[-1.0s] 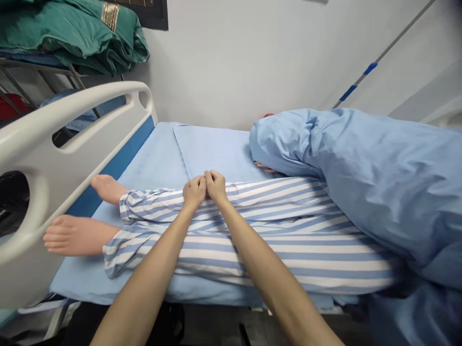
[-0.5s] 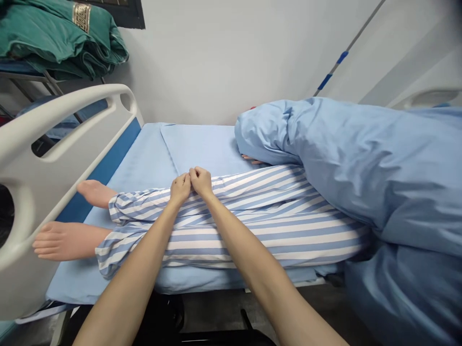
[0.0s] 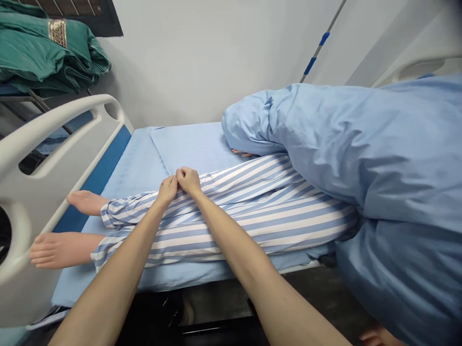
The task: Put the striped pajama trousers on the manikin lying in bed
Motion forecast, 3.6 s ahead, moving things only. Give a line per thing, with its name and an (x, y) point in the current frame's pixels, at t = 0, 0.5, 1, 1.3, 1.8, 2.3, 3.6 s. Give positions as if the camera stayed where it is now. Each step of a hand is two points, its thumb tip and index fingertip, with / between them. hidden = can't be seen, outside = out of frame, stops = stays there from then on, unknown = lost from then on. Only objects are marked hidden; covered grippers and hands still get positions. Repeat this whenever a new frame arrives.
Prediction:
blue and white striped pajama trousers: (227, 210) (229, 211) (223, 211) (221, 212) stops
left hand: (176, 178)/(179, 186) (179, 182)/(181, 189) (174, 175)/(177, 183) (175, 177)/(179, 184) (177, 178)/(178, 186) (192, 162)/(192, 172) (210, 154)/(210, 165)
right hand: (179, 171)/(181, 179) (179, 171)/(182, 180) (179, 169)/(183, 179) (179, 169)/(184, 179) (190, 165)/(197, 174) (197, 160)/(200, 171) (214, 152)/(216, 163)

